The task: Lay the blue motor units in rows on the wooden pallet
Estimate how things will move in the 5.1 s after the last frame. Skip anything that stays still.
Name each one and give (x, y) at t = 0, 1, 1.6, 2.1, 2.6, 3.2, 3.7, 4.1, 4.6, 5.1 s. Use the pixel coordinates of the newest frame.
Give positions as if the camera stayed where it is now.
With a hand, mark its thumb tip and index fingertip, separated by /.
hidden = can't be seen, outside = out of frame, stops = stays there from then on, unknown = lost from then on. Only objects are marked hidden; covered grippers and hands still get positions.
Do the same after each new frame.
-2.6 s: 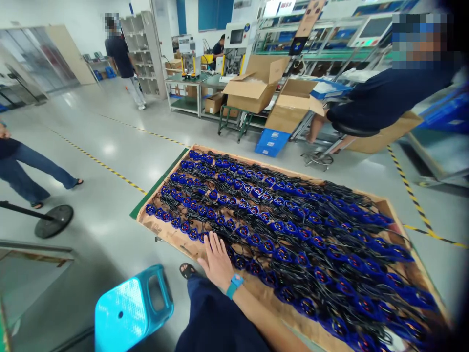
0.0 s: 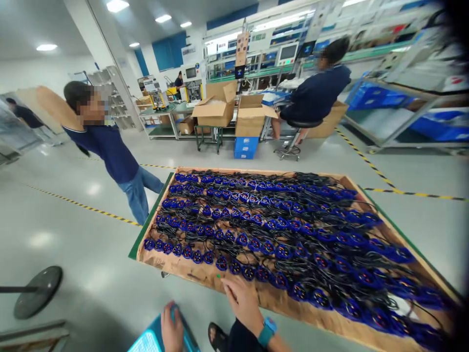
light blue plastic stool: (158, 339) hidden hidden (204, 286) stops
left hand: (175, 300)/(172, 297) (172, 246)/(162, 240) (166, 237)/(153, 237) (168, 232)/(154, 232) (166, 234)/(151, 235) (230, 270)/(227, 249) (227, 270)/(222, 250) (250, 280)/(250, 256) (251, 273)/(258, 260) (271, 282)/(277, 267)

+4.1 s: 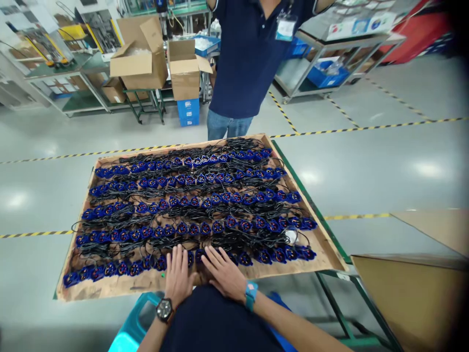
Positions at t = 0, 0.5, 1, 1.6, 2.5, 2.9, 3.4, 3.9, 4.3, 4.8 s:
left hand: (191, 269)/(186, 250) (193, 260)/(197, 246) (209, 263)/(212, 247) (229, 270)/(233, 253) (257, 275)/(263, 257) (258, 272)/(261, 256) (284, 278)/(292, 257) (289, 281)/(293, 257) (283, 283)/(289, 260) (279, 283)/(286, 263)
right hand: (209, 281)/(200, 258) (215, 280)/(206, 256) (223, 276)/(217, 253) (245, 277)/(242, 253) (267, 264)/(273, 243) (261, 267)/(267, 244) (305, 251)/(306, 236) (298, 257)/(315, 241) (301, 245)/(308, 230) (305, 237)/(316, 224)

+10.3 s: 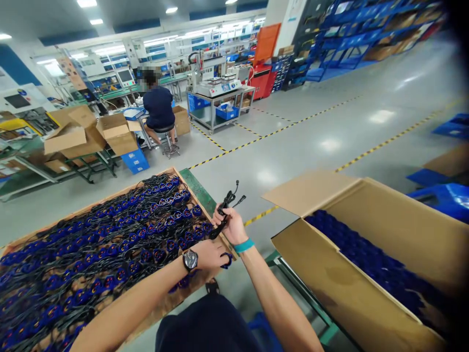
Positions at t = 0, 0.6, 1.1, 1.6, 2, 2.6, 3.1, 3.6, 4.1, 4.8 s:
blue motor unit with black cable: (226, 259) (226, 251) (222, 245) (224, 247) (224, 249) (217, 254) (218, 261) (216, 254) stops
left hand: (224, 259)/(224, 260) (222, 259)/(224, 255) (216, 262)/(214, 245) (222, 252)/(216, 245) (218, 249)/(215, 246) (215, 259)/(214, 248) (218, 266)/(215, 259) (216, 262)/(213, 257) stops
right hand: (222, 210)/(220, 210) (213, 213)/(211, 212) (207, 214)/(205, 213) (208, 215)/(206, 214) (218, 222)/(216, 222) (227, 236)/(224, 237) (223, 234)/(219, 235) (219, 229)/(217, 231) (218, 229)/(216, 231) (213, 234)/(210, 235)

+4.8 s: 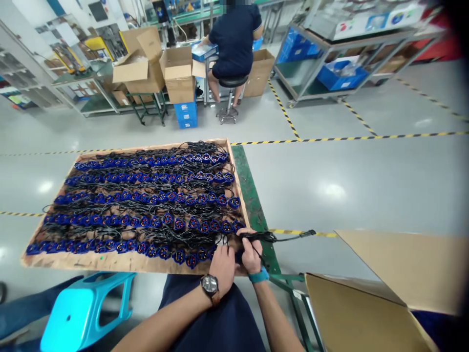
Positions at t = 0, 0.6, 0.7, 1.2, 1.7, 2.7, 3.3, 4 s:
blue motor unit with black cable: (239, 256) (210, 253) (208, 253) (209, 253) (232, 258) (230, 256) (228, 256) hidden
left hand: (233, 260)/(233, 254) (199, 243)/(196, 239) (193, 244)/(191, 245) (197, 245)/(201, 237) (225, 264)/(222, 256) (210, 233)/(214, 234) (208, 241)/(210, 232) (210, 253)/(210, 238)
right hand: (244, 237)/(239, 236) (216, 250)/(217, 248) (214, 250)/(214, 245) (210, 240)/(205, 238) (248, 255)/(233, 246) (230, 241)/(224, 232) (232, 243)/(228, 233) (219, 249)/(216, 237)

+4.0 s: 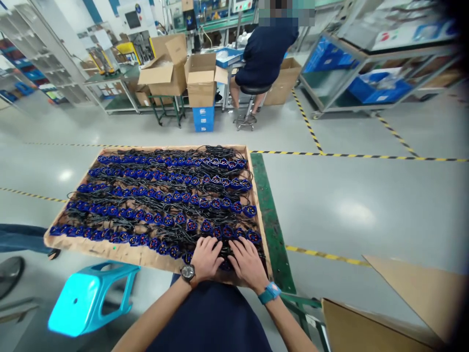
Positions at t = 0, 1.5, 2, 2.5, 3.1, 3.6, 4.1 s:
left hand: (222, 258)/(223, 243) (150, 246)/(141, 236) (152, 248)/(139, 237) (143, 246)/(133, 234) (86, 230)/(73, 232) (82, 230)/(69, 231) (88, 235)/(75, 232)
right hand: (231, 256)/(229, 243) (213, 271)/(211, 250) unknown

